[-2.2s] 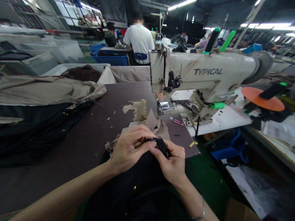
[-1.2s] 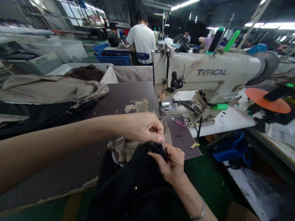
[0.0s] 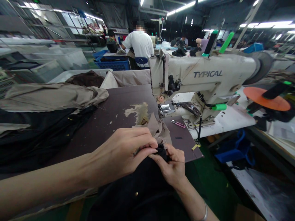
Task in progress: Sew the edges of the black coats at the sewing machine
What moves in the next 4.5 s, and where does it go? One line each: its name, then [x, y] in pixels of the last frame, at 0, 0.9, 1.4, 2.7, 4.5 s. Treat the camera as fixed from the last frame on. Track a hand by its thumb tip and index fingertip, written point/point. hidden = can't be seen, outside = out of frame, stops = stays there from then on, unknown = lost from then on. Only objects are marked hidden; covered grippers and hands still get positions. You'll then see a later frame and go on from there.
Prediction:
black coat with beige lining: [138, 183] [139, 182] [140, 182] [141, 183] [75, 151]
left hand: [151, 147]/[156, 149] [152, 148]/[153, 147] [150, 148]/[153, 144] [153, 146]/[160, 143] [90, 95]/[86, 103]
right hand: [151, 155]/[155, 154] [152, 155]/[157, 157] [151, 157]/[156, 157] [151, 157]/[157, 157] [108, 96]/[103, 96]

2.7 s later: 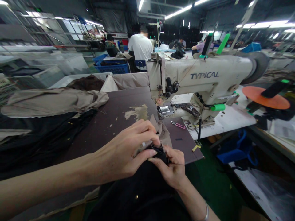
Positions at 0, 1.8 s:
black coat with beige lining: [140, 185] [74, 155]
left hand: [151, 149]/[158, 145] [89, 99]/[85, 108]
right hand: [150, 159]/[156, 159] [106, 100]/[101, 100]

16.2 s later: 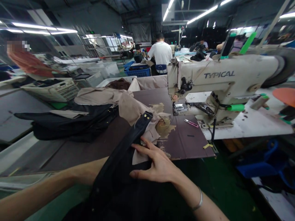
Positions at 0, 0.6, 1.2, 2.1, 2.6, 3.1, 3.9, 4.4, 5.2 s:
black coat with beige lining: [127, 169] [137, 165] [142, 170] [145, 162] [149, 162] [148, 158] [145, 149] [147, 154] [157, 159]
left hand: [120, 178]/[131, 162] [113, 161]/[121, 152] [137, 140]/[134, 145] [146, 137]/[143, 144] [149, 135]/[154, 121] [158, 143]/[166, 121] [118, 111]/[118, 114] unknown
right hand: [133, 179]/[134, 144] [167, 163]/[158, 136] [157, 152]/[158, 153] [169, 155]/[161, 141] [176, 162]/[172, 162] [169, 144]/[167, 137] [197, 136]/[188, 132] [174, 152]/[170, 136] [186, 148]/[185, 146]

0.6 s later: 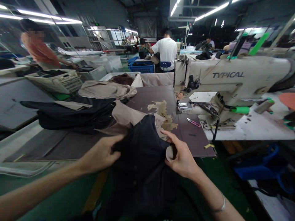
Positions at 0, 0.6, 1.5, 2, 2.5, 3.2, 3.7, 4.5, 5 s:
black coat with beige lining: [141, 160] [146, 164] [149, 157] [152, 158] [152, 153] [149, 145] [151, 149] [160, 155] [157, 156]
left hand: [117, 154]/[125, 146] [143, 135]/[139, 139] [151, 133]/[148, 139] [153, 131]/[159, 118] [162, 139]/[171, 119] [123, 105]/[123, 108] unknown
right hand: [170, 160]/[163, 133] [162, 148]/[162, 149] [172, 152]/[165, 137] [179, 159]/[175, 159] [172, 141]/[171, 134] [201, 136]/[193, 131] [177, 150]/[174, 134] [189, 147]/[188, 144] [182, 145]/[184, 144]

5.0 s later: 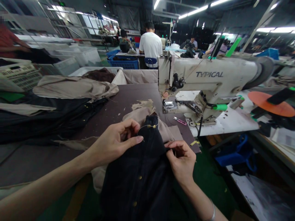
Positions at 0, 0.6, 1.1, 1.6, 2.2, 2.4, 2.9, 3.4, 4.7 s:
left hand: [143, 139]/[138, 134] [138, 147]/[135, 147] [148, 154]/[150, 139] [149, 141]/[149, 135] [155, 140]/[156, 135] [154, 135]/[155, 130] [148, 145]/[154, 140] [139, 132]/[133, 140] [137, 148]/[147, 151]
right hand: [169, 149]/[171, 147] [162, 156]/[163, 145] [161, 152]/[164, 148] [158, 154]/[164, 144] [162, 145]/[167, 136] [162, 140]/[167, 133] [169, 142]/[166, 141] [172, 143]/[169, 145] [174, 146]/[170, 153]

